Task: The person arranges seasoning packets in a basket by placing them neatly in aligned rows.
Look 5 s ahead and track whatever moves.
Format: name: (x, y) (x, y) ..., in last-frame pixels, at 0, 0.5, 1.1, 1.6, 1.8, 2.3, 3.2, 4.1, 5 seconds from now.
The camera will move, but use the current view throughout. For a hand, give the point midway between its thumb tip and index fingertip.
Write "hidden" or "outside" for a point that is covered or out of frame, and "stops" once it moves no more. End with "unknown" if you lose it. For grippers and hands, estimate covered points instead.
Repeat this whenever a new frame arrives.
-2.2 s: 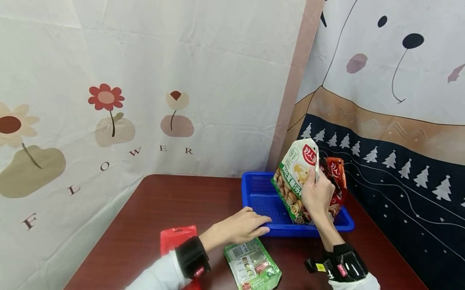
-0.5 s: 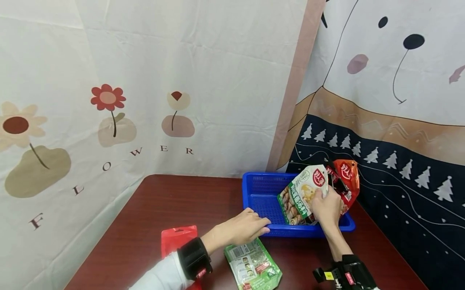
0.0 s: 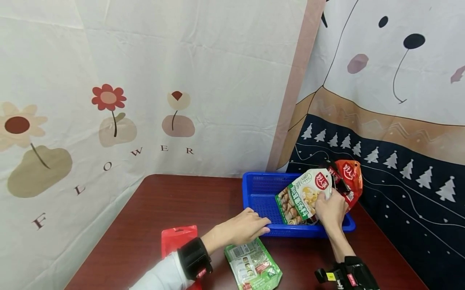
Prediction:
red dried chili packet: (179, 244) (179, 244) (179, 244) (179, 244) (179, 244) (179, 244) (179, 244) (179, 244) (185, 258)
left hand: (272, 230) (272, 230) (272, 230) (272, 230) (272, 230) (271, 231) (258, 217) (200, 220) (195, 251)
right hand: (326, 194) (329, 197) (336, 191) (338, 193) (338, 194) (335, 191) (293, 194) (245, 225) (245, 219)

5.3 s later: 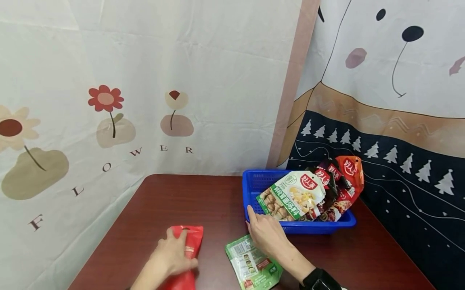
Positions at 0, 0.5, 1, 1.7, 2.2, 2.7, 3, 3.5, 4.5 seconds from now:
red dried chili packet: (184, 258) (186, 232) (206, 199) (221, 180) (224, 188) (241, 202) (247, 212) (250, 215) (272, 198)
left hand: (191, 251) (191, 217) (208, 191) (226, 171) (233, 183) (249, 202) (256, 213) (259, 217) (259, 215)
right hand: (249, 216) (252, 216) (252, 215) (253, 217) (247, 218) (273, 185) (274, 188) (276, 189) (291, 179)

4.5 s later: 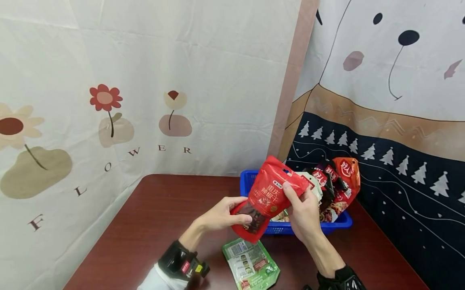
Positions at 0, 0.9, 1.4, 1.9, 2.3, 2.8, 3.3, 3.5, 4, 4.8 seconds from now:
red dried chili packet: (270, 199) (280, 196) (297, 176) (278, 176) (271, 178) (269, 182) (272, 186) (273, 188) stops
left hand: (257, 215) (263, 208) (267, 220) (267, 227) stops
right hand: (289, 179) (304, 174) (324, 160) (296, 160) (288, 162) (283, 167) (294, 173) (296, 177) (298, 176) (294, 172)

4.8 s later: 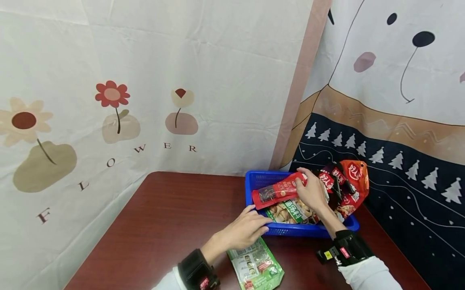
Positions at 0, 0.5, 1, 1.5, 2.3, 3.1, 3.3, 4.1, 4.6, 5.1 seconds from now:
green and orange soup packet: (256, 264) (256, 264) (256, 264) (256, 264) (255, 264) (245, 259) (239, 258) (252, 198) (252, 182) (253, 182)
left hand: (272, 228) (273, 226) (259, 233) (250, 248) (248, 259) (234, 251) (229, 247) (238, 197) (240, 187) (236, 189)
right hand: (300, 173) (292, 186) (279, 222) (271, 234) (268, 229) (268, 229) (269, 228) (269, 226) (270, 228) (269, 200)

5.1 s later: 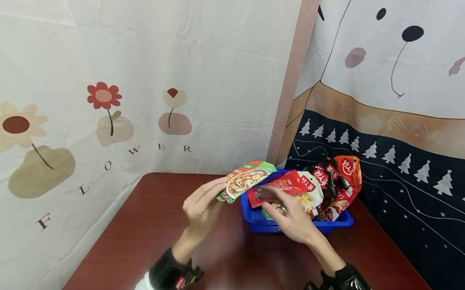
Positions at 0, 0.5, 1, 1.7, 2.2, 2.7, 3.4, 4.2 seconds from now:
green and orange soup packet: (246, 180) (250, 187) (253, 188) (258, 185) (258, 190) (261, 198) (277, 189) (270, 202)
left hand: (229, 188) (236, 198) (242, 200) (240, 188) (244, 196) (249, 201) (262, 220) (264, 229)
right hand: (263, 198) (265, 175) (267, 175) (270, 178) (271, 184) (271, 191) (287, 180) (281, 197)

